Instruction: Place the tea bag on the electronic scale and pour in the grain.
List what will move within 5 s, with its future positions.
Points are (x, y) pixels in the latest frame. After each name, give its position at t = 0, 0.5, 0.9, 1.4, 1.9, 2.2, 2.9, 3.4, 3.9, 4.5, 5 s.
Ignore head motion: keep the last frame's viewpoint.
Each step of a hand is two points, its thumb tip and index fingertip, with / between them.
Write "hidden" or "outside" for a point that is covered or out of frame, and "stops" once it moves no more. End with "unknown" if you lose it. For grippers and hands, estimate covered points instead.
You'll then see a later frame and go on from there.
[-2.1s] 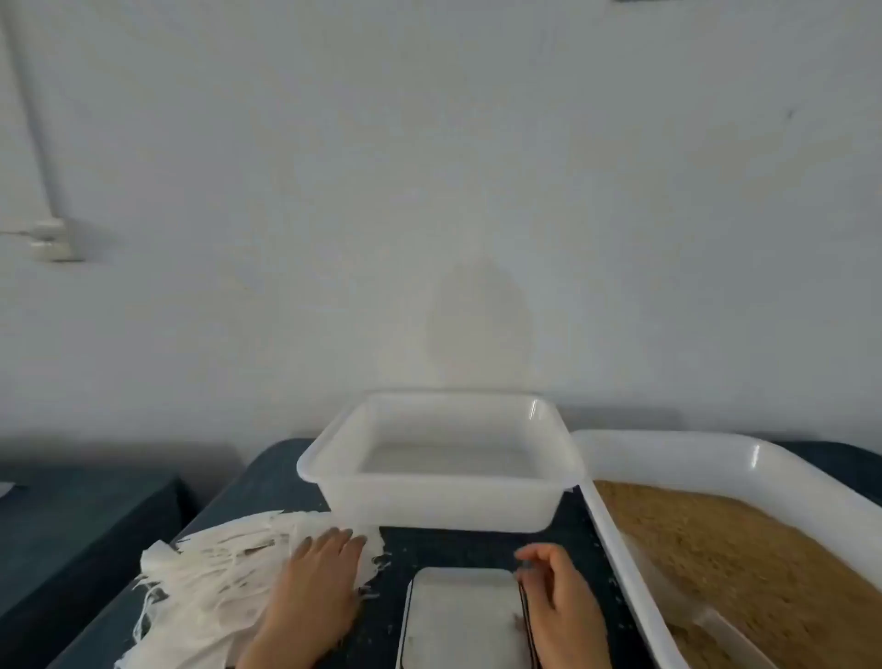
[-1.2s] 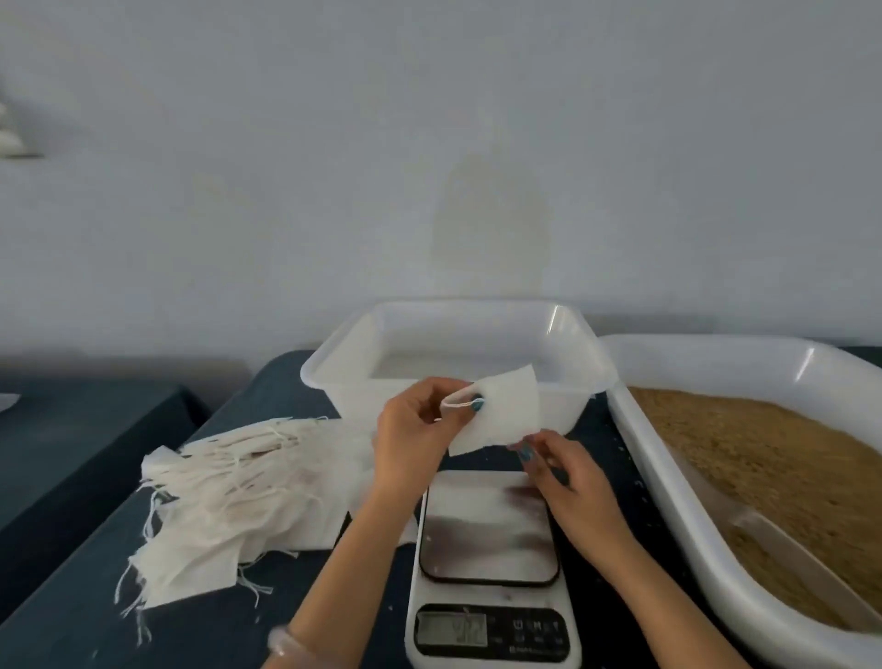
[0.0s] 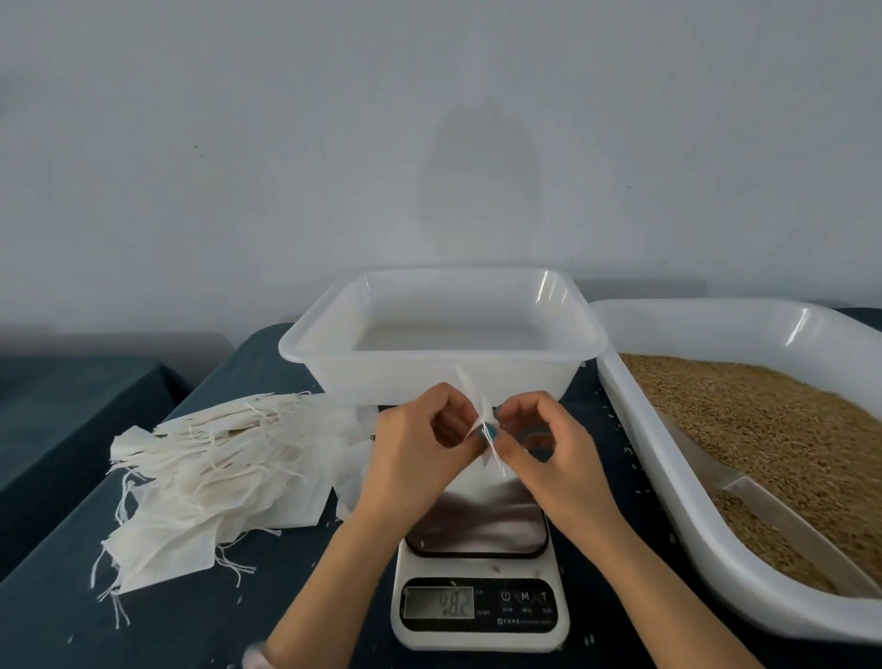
white drawstring tea bag: (482, 421) (491, 413) (490, 417) (483, 413) (484, 448) (482, 457) (469, 449) (463, 438) stops
clear plastic scoop: (735, 483) (735, 483) (735, 483) (735, 483) (735, 483) (735, 483) (735, 483) (735, 483) (741, 489) (772, 411) (743, 430)
left hand: (485, 435)/(475, 425) (476, 417)/(472, 410) (471, 423)/(472, 419) (471, 416)/(473, 418) (500, 485)/(514, 389) (499, 488)/(509, 434) (490, 470)/(480, 448) (488, 451)/(466, 434) stops
right hand: (484, 432)/(496, 419) (506, 425)/(507, 411) (485, 462)/(483, 432) (484, 446)/(488, 435) (477, 451)/(483, 447) (474, 448)/(481, 442) (472, 447)/(477, 443) (511, 463)/(494, 432) (747, 492)/(779, 501) (770, 411)/(787, 407) (725, 441)/(747, 466)

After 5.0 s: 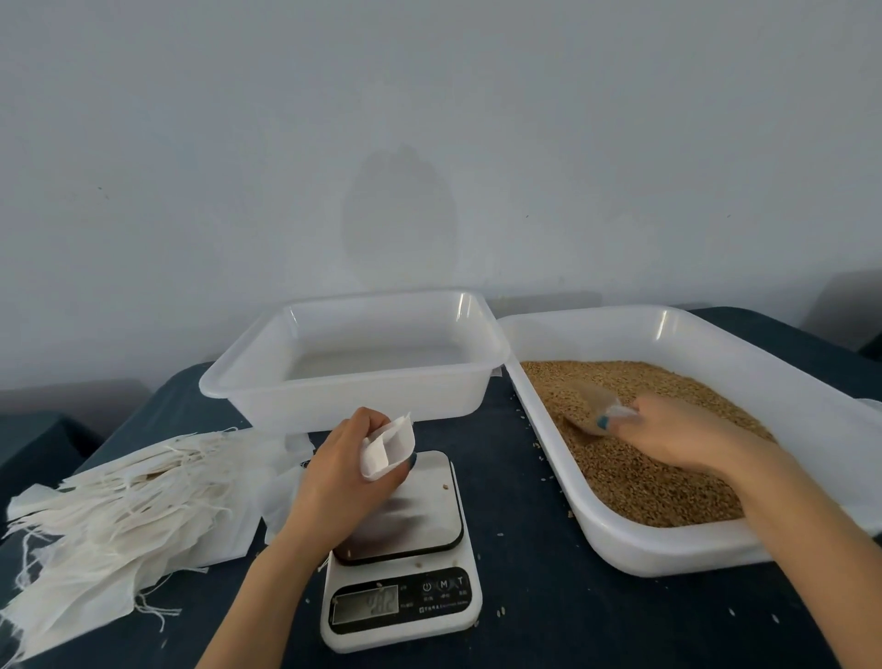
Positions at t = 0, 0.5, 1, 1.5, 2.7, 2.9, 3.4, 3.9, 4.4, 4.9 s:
white drawstring tea bag: (386, 450) (377, 441) (368, 436) (360, 435) (386, 453) (383, 452) (379, 449) (379, 446) (354, 429) (348, 452)
clear plastic scoop: (616, 414) (607, 376) (464, 355) (486, 376) (472, 366) (468, 362) (475, 359) (482, 353) (517, 348) (626, 394)
left hand: (410, 458)/(388, 440) (407, 444)/(392, 439) (400, 440)/(382, 432) (385, 441)/(364, 430) (417, 456)/(396, 426) (417, 454)/(395, 426) (411, 448)/(397, 423) (407, 445)/(393, 424) (370, 408)/(380, 426) (343, 400)/(356, 396)
right hand: (603, 424)/(623, 443) (615, 381)/(617, 401) (489, 349)/(467, 343) (510, 364)/(483, 361) (495, 354)/(465, 341) (498, 350)/(460, 336) (501, 341)/(469, 335) (499, 336)/(480, 338) (535, 356)/(506, 349) (628, 394)/(645, 411)

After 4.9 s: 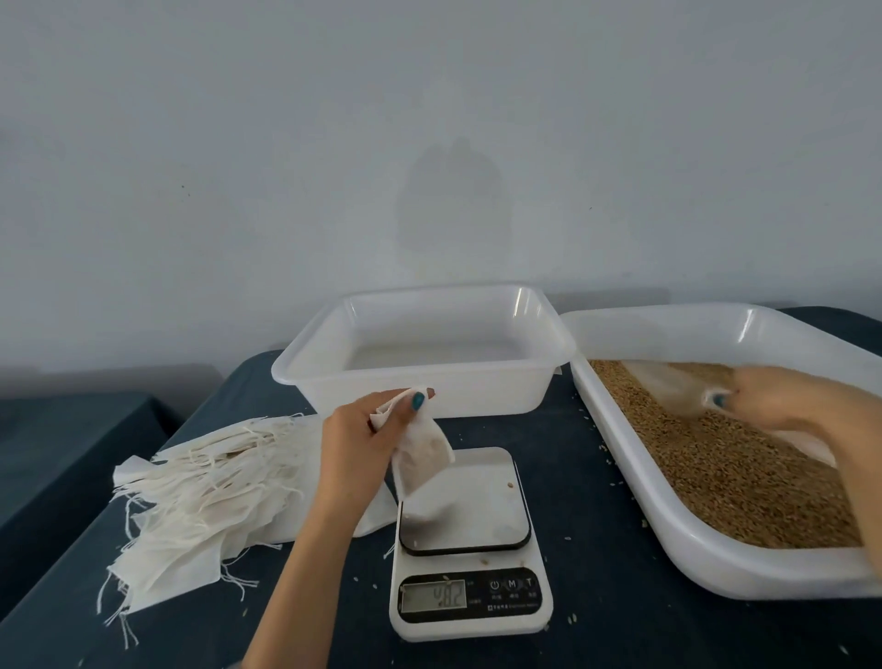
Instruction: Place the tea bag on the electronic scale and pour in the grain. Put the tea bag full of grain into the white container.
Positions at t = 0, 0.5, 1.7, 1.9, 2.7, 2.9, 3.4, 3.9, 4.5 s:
white drawstring tea bag: (416, 444) (460, 473) (460, 474) (461, 473) (410, 355) hidden hidden hidden hidden
white drawstring tea bag: (368, 502) (368, 502) (368, 502) (368, 502) (368, 502) (368, 502) (376, 493) (376, 442) (481, 416)
clear plastic scoop: (710, 399) hidden (710, 442) stops
left hand: (413, 392)/(424, 388) (442, 429)/(451, 429) (426, 424)/(427, 433) (439, 433)/(431, 423) (407, 336)/(402, 348) (408, 354)/(367, 382) (370, 532)/(372, 500) (371, 437)/(365, 441) (481, 455)/(477, 440)
right hand: (712, 399)/(733, 418) (536, 384)/(539, 395) (519, 437)/(531, 450) (517, 438)/(529, 451) (515, 440)/(528, 451) (514, 440)/(528, 453) (514, 440)/(528, 453) (500, 438)/(519, 453) (493, 443)/(496, 443)

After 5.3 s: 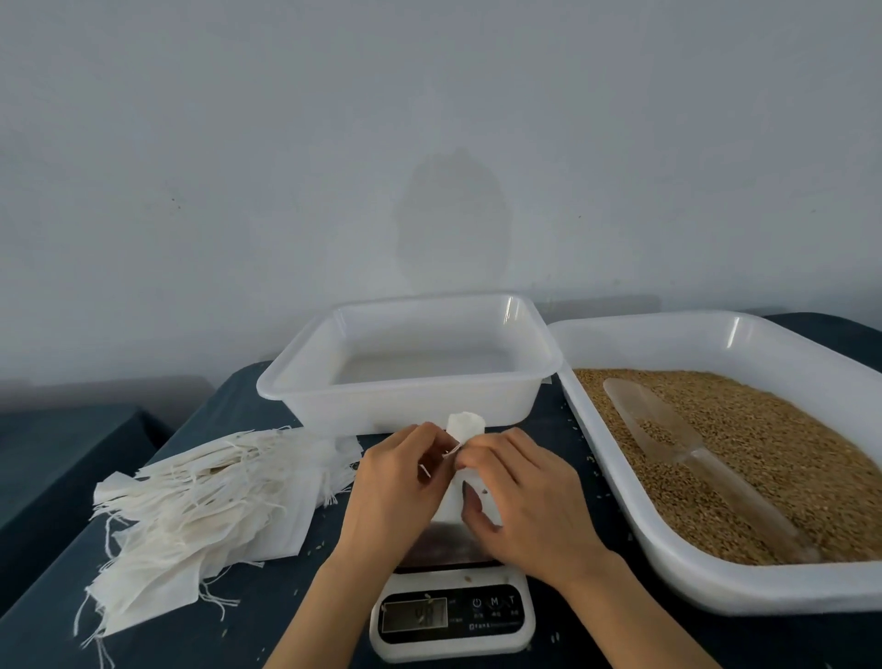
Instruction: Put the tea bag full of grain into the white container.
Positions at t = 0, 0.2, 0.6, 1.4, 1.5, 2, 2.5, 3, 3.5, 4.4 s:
white drawstring tea bag: (463, 441) (452, 437) (459, 467) (448, 468) (447, 467) (433, 457) (436, 458) (437, 462) (439, 462) (425, 445)
clear plastic scoop: (695, 455) (695, 455) (695, 455) (695, 455) (695, 455) (695, 455) (694, 458) (691, 443) (670, 408) (618, 362)
left hand: (452, 454)/(453, 451) (446, 447)/(444, 449) (500, 517)/(478, 413) (463, 484)/(457, 445) (458, 484)/(452, 446) (443, 473)/(436, 440) (454, 470)/(441, 442) (460, 476)/(450, 441) (458, 477)/(448, 442) (448, 452)/(432, 427)
right hand: (465, 486)/(460, 461) (465, 472)/(472, 453) (474, 461)/(466, 458) (454, 476)/(458, 470) (460, 468)/(460, 467) (475, 464)/(468, 456) (677, 454)/(712, 447) (666, 434)/(706, 445) (693, 412)/(678, 386) (619, 366)/(622, 386)

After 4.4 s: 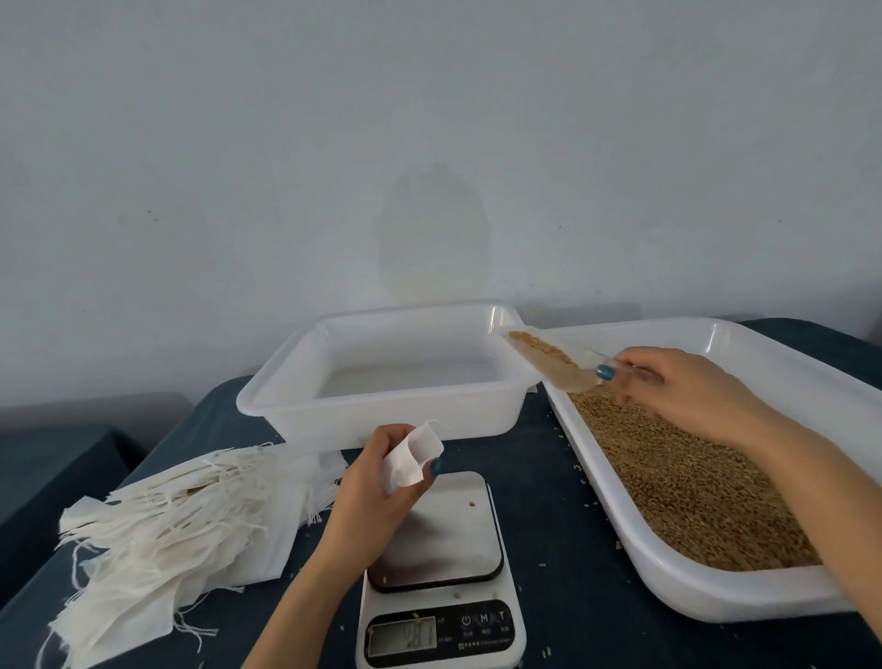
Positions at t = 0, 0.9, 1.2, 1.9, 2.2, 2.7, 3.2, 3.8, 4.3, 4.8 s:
white drawstring tea bag: (411, 458) (415, 470) (418, 475) (410, 468) (408, 467) (404, 457) (393, 458) (425, 503) stops
clear plastic scoop: (601, 370) (521, 403) (511, 394) (506, 370) (510, 362) (549, 391) (668, 435) (678, 461) stops
left hand: (434, 465)/(417, 440) (449, 480)/(422, 435) (454, 488)/(431, 442) (449, 475)/(432, 436) (448, 470)/(431, 436) (427, 444)/(433, 444) (405, 425)/(430, 430) (407, 456)/(423, 450) (392, 449)/(399, 449) (392, 447)/(396, 452)
right hand: (602, 374)/(605, 394) (524, 399)/(510, 385) (512, 393)/(499, 380) (510, 372)/(496, 354) (517, 375)/(508, 354) (553, 395)/(544, 390) (647, 425)/(687, 436) (449, 453)/(454, 456) (495, 457)/(506, 488) (493, 462)/(502, 490)

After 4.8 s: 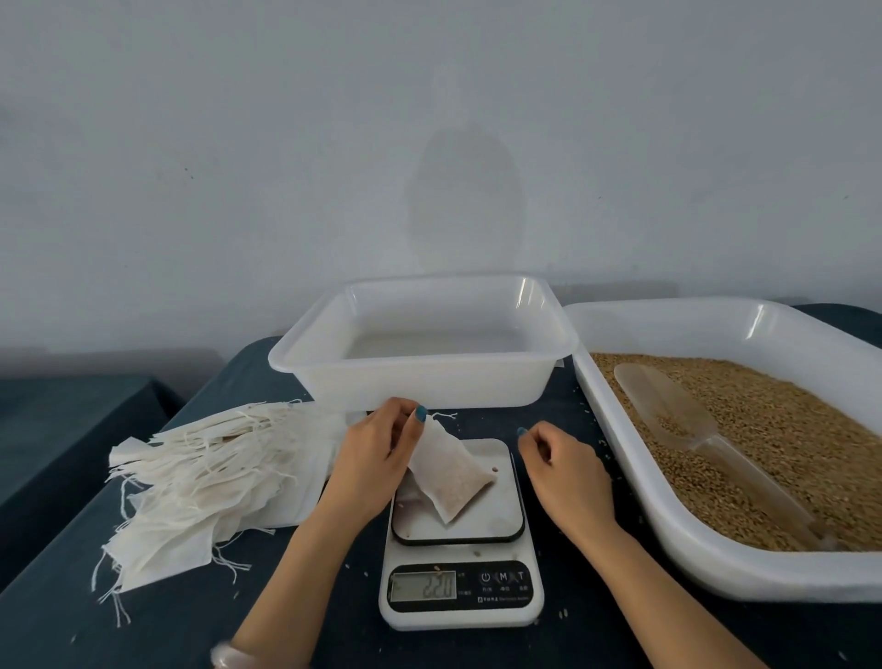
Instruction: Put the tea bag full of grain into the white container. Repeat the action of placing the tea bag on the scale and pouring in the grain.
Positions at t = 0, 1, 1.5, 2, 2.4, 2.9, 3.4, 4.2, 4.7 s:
white drawstring tea bag: (448, 466) (427, 291) hidden hidden hidden hidden hidden hidden hidden
white drawstring tea bag: hidden hidden hidden hidden (244, 420) (266, 411) (235, 315) (465, 418) (456, 428)
left hand: (419, 408)/(422, 415) (402, 288)/(433, 279) (438, 335)/(430, 371) (277, 409)/(262, 397) (253, 417)/(262, 416) (241, 412)/(244, 428) (205, 315)/(208, 339) (480, 436)/(480, 433) (452, 422)/(440, 404)
right hand: (518, 431)/(526, 458) (516, 434)/(529, 462) (515, 434)/(530, 463) (512, 435)/(524, 462) (512, 436)/(523, 461) (511, 437)/(521, 462) (516, 432)/(529, 460) (490, 427)/(479, 416) (493, 424)/(503, 416)

